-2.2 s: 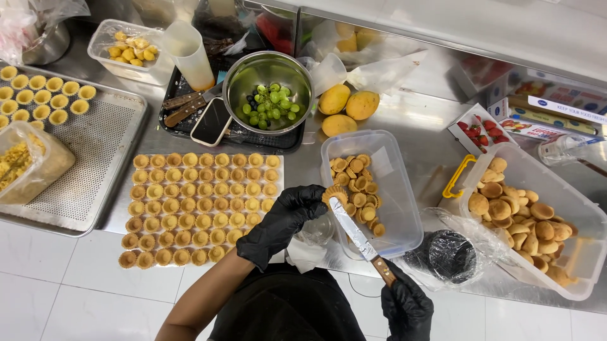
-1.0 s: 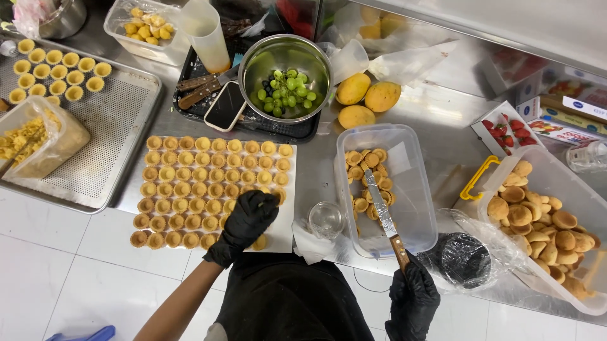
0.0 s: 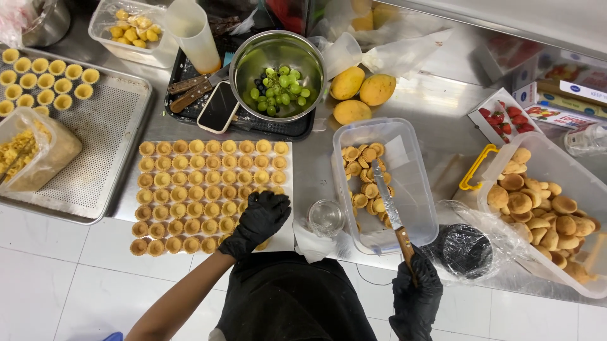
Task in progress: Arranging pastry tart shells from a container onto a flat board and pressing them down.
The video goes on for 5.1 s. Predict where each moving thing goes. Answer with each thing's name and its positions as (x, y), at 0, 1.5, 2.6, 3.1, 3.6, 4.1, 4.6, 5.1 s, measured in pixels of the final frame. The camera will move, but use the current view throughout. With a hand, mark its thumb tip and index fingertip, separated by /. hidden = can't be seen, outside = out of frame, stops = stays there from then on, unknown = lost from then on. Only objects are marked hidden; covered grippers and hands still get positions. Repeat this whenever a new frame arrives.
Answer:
wooden-handled metal spatula: (394, 216) (429, 236) (388, 232) (355, 217) (367, 230) (394, 224) (375, 223) (450, 224)
small baked tart shell: hidden hidden (341, 182) (331, 177) (330, 190) (291, 217) (276, 224) hidden
left hand: (285, 213)/(287, 203) (388, 195)/(388, 189) (321, 186)/(329, 182) (319, 192)/(324, 185) (309, 203)/(316, 193) (283, 230)/(287, 219) (266, 242)/(274, 227) (367, 206)/(367, 197)
right hand: (419, 261)/(411, 249) (441, 286)/(431, 270) (393, 282)/(410, 260) (368, 284)/(377, 263) (398, 269)/(397, 277) (407, 282)/(421, 263) (388, 277)/(402, 256) (446, 286)/(452, 267)

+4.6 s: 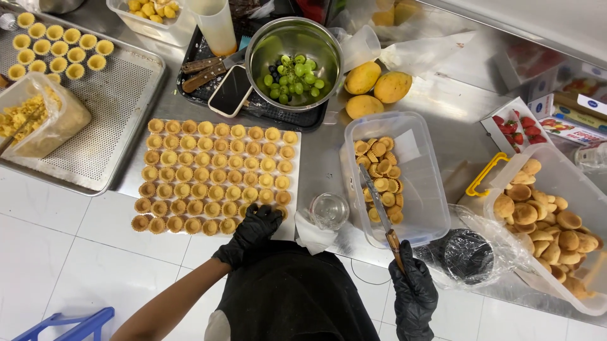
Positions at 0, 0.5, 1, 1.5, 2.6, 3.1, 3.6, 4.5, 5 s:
wooden-handled metal spatula: (382, 216) (458, 222) (456, 244) (445, 239) (338, 216) (375, 246) (361, 241) (344, 214) (343, 207)
small baked tart shell: hidden hidden hidden hidden (319, 179) (325, 188) (336, 200) (298, 199) (283, 225)
left hand: (270, 228)/(279, 214) (378, 197)/(378, 188) (378, 183)/(376, 182) (394, 183)/(391, 179) (311, 185)/(318, 182) (318, 192)/(323, 193) (328, 206)/(331, 209) (291, 216)/(289, 208) (279, 245)/(278, 231)
right hand: (392, 269)/(407, 250) (450, 282)/(457, 265) (453, 299)/(453, 282) (447, 297)/(446, 279) (349, 241)/(352, 228) (413, 287)/(410, 275) (393, 283)/(387, 273) (354, 241)/(358, 228) (341, 254)/(357, 229)

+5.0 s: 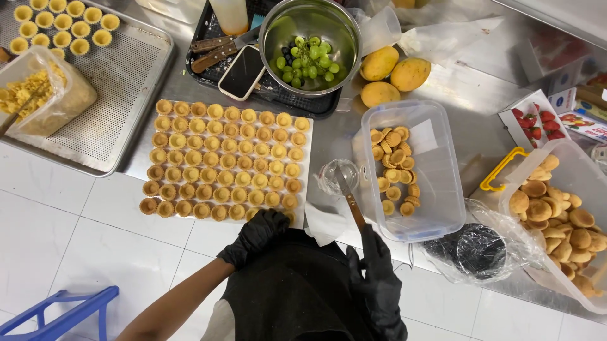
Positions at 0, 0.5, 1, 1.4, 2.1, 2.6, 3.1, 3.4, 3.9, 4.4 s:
left hand: (283, 236)/(283, 222) (276, 238)/(282, 218) (224, 256)/(228, 242) (209, 242)/(207, 244) (195, 245)/(201, 247) (192, 248)/(198, 253) (191, 249)/(197, 253) (191, 248)/(197, 252) (194, 246)/(198, 251) (196, 246)/(201, 251)
right hand: (348, 249)/(365, 223) (327, 227)/(325, 208) (278, 220)/(265, 206) (285, 213)/(285, 196) (289, 176)/(284, 157) (289, 140)/(285, 122) (271, 150)/(263, 131) (267, 155)/(263, 134) (259, 194)/(254, 174) (242, 210)/(237, 188)

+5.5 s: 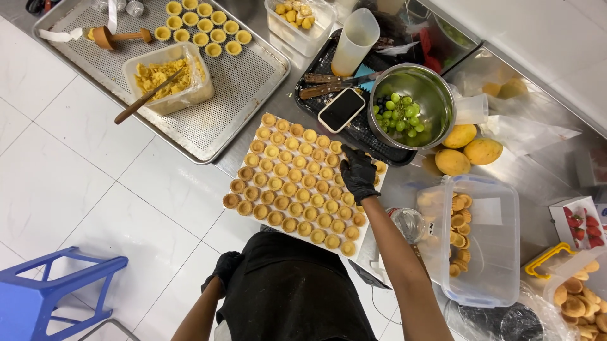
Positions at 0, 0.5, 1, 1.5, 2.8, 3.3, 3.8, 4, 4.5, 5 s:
right hand: (343, 164)/(345, 146) (329, 176)/(327, 161) (317, 199)/(318, 184) (302, 232)/(303, 212) (314, 168)/(315, 154) (316, 162)/(311, 142) (303, 175)/(300, 166) (297, 194)/(290, 186) (289, 221)/(278, 208) (273, 228)/(263, 214)

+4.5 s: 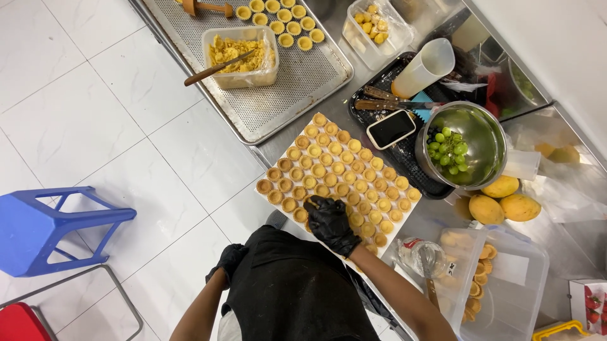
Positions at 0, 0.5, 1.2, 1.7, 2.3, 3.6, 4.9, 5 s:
left hand: (248, 248)/(251, 252) (248, 249)/(250, 252) (246, 256)/(250, 259) (243, 265)/(249, 267) (255, 251)/(253, 243) (259, 191)/(269, 193) (261, 186)/(272, 192) (261, 186)/(272, 192)
right hand: (312, 219)/(306, 204) (295, 222)/(289, 205) (325, 172)/(326, 160) (334, 151)/(334, 130) (319, 162)/(317, 147) (277, 210)/(272, 192) (313, 148)/(318, 141) (315, 143)/(322, 137)

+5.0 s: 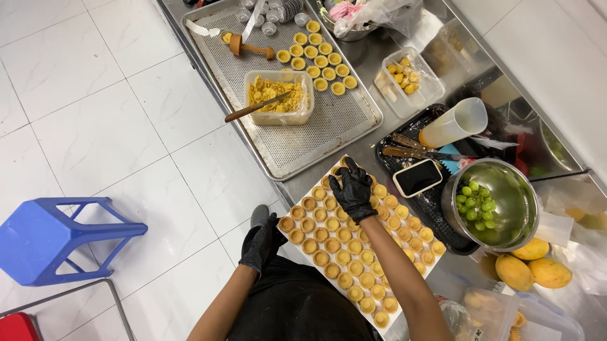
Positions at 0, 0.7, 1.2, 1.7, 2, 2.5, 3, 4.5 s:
left hand: (273, 215)/(283, 222) (337, 243)/(345, 215) (350, 286)/(377, 265) (368, 290)/(387, 255) (369, 291)/(390, 256) (369, 291)/(392, 261) (372, 258)/(385, 223) (342, 266)/(360, 237)
right hand: (331, 179)/(339, 174) (363, 254)/(383, 238) (370, 281)/(399, 273) (385, 255)/(408, 247) (390, 256)/(412, 248) (407, 238)/(435, 235) (397, 232)/(420, 222) (357, 262)/(384, 249)

